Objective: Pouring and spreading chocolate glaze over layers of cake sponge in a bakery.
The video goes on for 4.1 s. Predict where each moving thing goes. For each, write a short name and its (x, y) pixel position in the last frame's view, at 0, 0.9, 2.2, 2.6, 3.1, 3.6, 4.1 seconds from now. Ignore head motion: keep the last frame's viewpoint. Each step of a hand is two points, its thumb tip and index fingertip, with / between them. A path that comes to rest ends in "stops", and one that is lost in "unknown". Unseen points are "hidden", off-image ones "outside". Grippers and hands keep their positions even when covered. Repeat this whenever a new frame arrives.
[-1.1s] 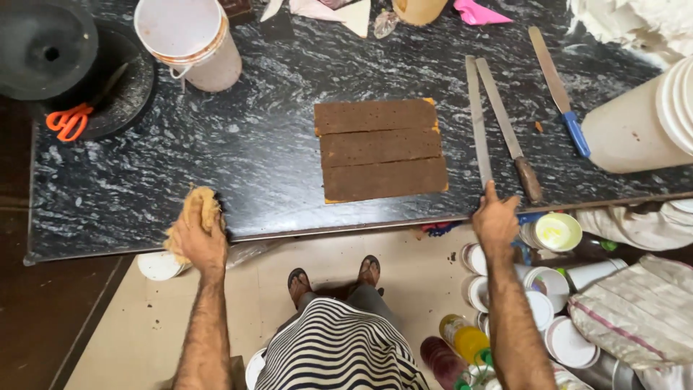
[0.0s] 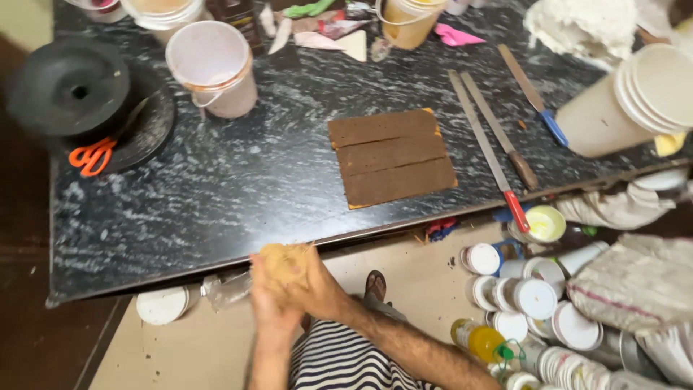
tan cleaning rag: (285, 268) (261, 228) (261, 140) (305, 180) (302, 248) (286, 282) (319, 251)
long knife with red handle: (487, 149) (459, 124) (531, 176) (526, 147) (531, 126) (498, 190) (499, 128)
left hand: (252, 259)/(275, 245) (265, 227)/(243, 233) (276, 138)/(245, 130) (307, 195)/(298, 170) (288, 245)/(286, 234) (272, 280)/(273, 260) (303, 254)/(309, 243)
right hand: (288, 282)/(291, 242) (476, 205)/(472, 199) (548, 250)/(551, 251) (527, 219)/(529, 222) (522, 189)/(527, 189) (522, 239)/(524, 236) (465, 202)/(467, 186)

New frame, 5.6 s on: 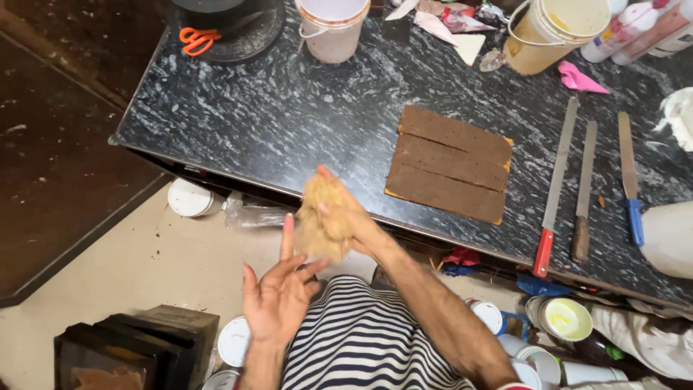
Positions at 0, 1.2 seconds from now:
tan cleaning rag: (324, 219) (336, 134)
left hand: (245, 265)/(301, 256) (382, 256)/(368, 223)
right hand: (318, 200)/(314, 171) (327, 143)/(333, 108)

